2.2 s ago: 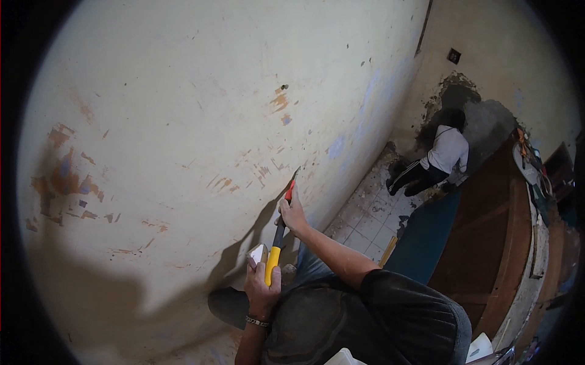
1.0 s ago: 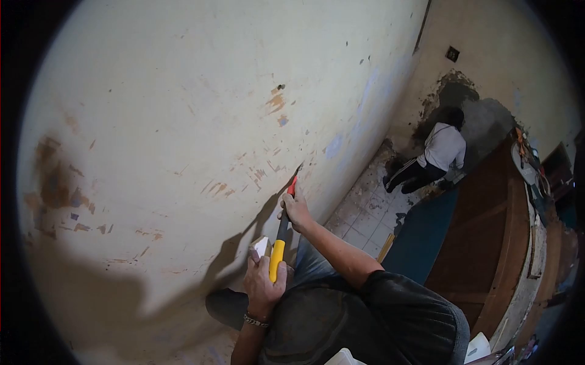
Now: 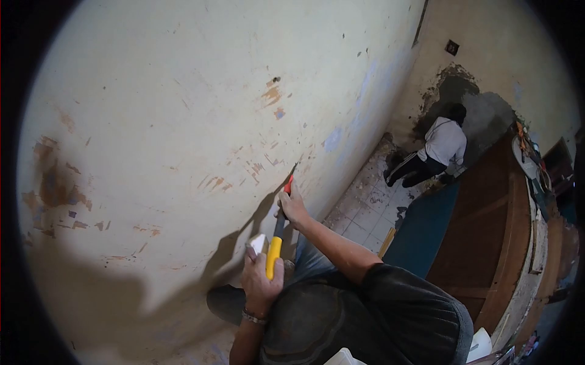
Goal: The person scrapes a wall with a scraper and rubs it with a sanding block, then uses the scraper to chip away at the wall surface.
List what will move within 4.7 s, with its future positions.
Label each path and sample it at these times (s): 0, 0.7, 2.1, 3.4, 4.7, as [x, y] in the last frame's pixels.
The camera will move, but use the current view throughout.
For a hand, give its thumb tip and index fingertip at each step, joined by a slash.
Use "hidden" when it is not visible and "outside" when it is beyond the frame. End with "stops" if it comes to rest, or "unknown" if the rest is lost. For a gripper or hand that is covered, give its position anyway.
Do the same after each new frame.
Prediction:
long scraper with yellow grip and red neck: [281, 222] [281, 223] [285, 219] [295, 216] [331, 213]
white sanding block: [257, 244] [258, 247] [262, 242] [216, 292] [222, 295]
left hand: [277, 259]/[266, 260] [280, 264]/[269, 263] [284, 257]/[273, 257] [219, 293]/[220, 299] [226, 299]/[227, 303]
right hand: [279, 194]/[290, 178] [281, 192]/[292, 177] [286, 188]/[295, 174] [292, 186]/[301, 174] [323, 184]/[327, 171]

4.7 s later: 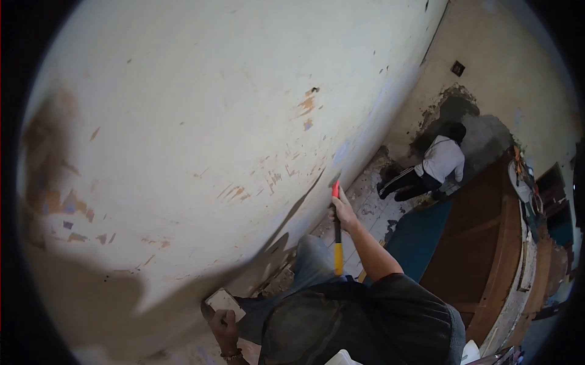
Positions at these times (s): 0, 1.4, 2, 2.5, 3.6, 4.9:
long scraper with yellow grip and red neck: [337, 226] [309, 215] [337, 228] [305, 231] [300, 226] [303, 222]
white sanding block: [225, 306] [102, 278] [112, 274] stops
left hand: [229, 310]/[229, 313] [129, 296]/[109, 280] [141, 291]/[120, 281] [142, 289]/[125, 276] stops
right hand: [332, 197]/[336, 184] [315, 187]/[325, 174] [333, 196]/[329, 193] [308, 198]/[312, 187] [307, 196]/[313, 186] [306, 191]/[305, 185]

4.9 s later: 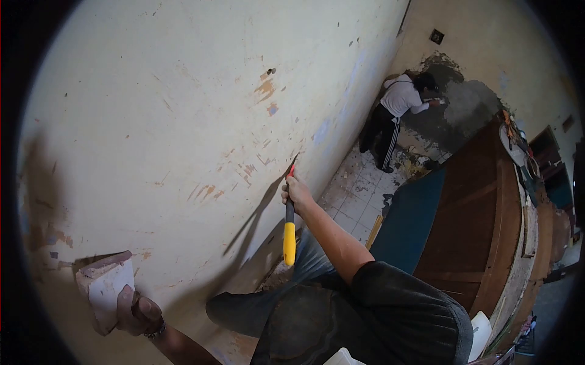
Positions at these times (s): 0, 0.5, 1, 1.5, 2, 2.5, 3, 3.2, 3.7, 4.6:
long scraper with yellow grip and red neck: [290, 210] [294, 212] [294, 210] [295, 205] [292, 194] [295, 216] [295, 212] [291, 212] [297, 210] [289, 199]
white sanding block: [107, 290] [108, 291] [108, 294] [109, 290] [109, 289] [107, 295] [99, 300] [99, 302] [100, 300] [101, 295]
left hand: [137, 302]/[120, 290] [135, 300]/[119, 287] [138, 306]/[122, 293] [139, 302]/[122, 288] [139, 303]/[119, 287] [135, 303]/[122, 298] [125, 303]/[112, 300] stops
right hand: [288, 178]/[287, 172] [290, 181]/[295, 170] [289, 178]/[288, 173] [287, 177]/[287, 174] [293, 166]/[295, 160] [294, 183]/[298, 170] [294, 184]/[302, 169] [292, 184]/[299, 170] [295, 182]/[303, 167] [293, 170]/[295, 162]

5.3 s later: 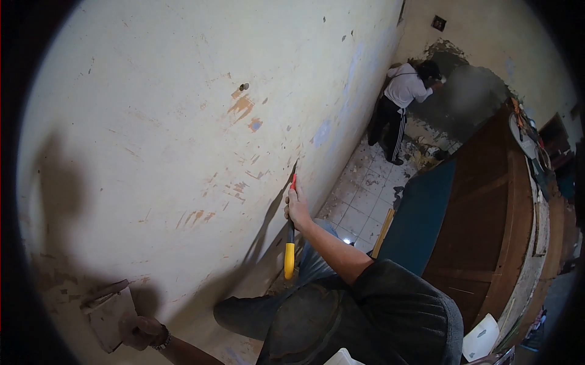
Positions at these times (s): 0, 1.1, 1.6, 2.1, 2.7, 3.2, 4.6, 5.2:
white sanding block: [111, 315] [110, 314] [109, 302] [110, 302] [108, 304] [108, 309] [109, 312] [110, 313]
right hand: [291, 191]/[298, 178] [291, 191]/[297, 178] [289, 187]/[293, 174] [288, 192]/[295, 177] [289, 191]/[295, 176] [294, 201]/[295, 191] [293, 180]/[299, 168] [286, 193]/[292, 178]

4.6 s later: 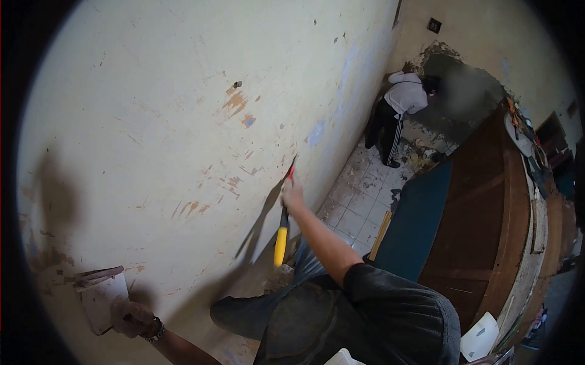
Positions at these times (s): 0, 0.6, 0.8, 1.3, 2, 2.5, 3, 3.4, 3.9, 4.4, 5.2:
long scraper with yellow grip and red neck: [284, 214] [284, 226] [272, 229] [262, 225] [273, 218] [267, 231] [268, 235] [268, 222] [277, 214] [277, 212] [269, 242]
white sanding block: [102, 299] [104, 301] [104, 301] [104, 299] [105, 299] [104, 298] [104, 299] [104, 298] [236, 261] [254, 229] [247, 265]
left hand: [131, 304]/[119, 303] [124, 309]/[123, 304] [127, 306]/[117, 305] [129, 310]/[117, 300] [132, 307]/[119, 300] [132, 306]/[118, 299] [128, 306]/[116, 298] [130, 307]/[118, 296] [276, 276]/[250, 258] [277, 248]/[268, 234] [267, 277]/[258, 267]
right hand: [287, 178]/[293, 166] [280, 190]/[286, 176] [271, 192]/[279, 175] [266, 190]/[272, 176] [273, 184]/[276, 171] [266, 195]/[270, 181] [264, 199]/[274, 181] [268, 190]/[276, 173] [278, 181]/[280, 169] [277, 179]/[281, 167] [279, 185]/[288, 160]

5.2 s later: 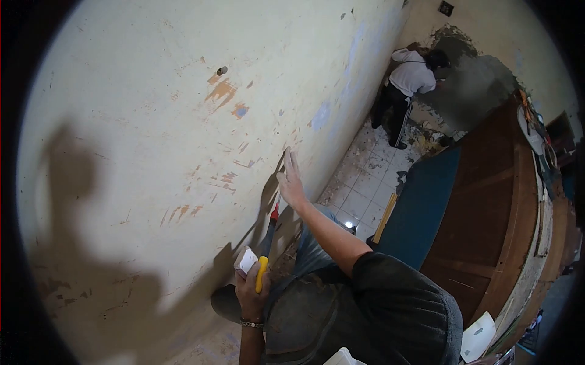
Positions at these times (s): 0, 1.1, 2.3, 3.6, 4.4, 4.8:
long scraper with yellow grip and red neck: [269, 237] [276, 240] [269, 227] [271, 229] [283, 219] [281, 213]
white sanding block: [247, 262] [247, 270] [246, 261] [251, 258] [260, 247] [260, 238]
left hand: [267, 274]/[258, 264] [269, 283]/[260, 272] [271, 273]/[260, 261] [274, 272]/[264, 259] [283, 264]/[271, 249] [283, 256]/[273, 240]
right hand: [280, 174]/[289, 147] [305, 188]/[312, 177] [273, 179]/[283, 164] [276, 176]/[269, 172] [292, 171]/[296, 158] [286, 166]/[284, 160]

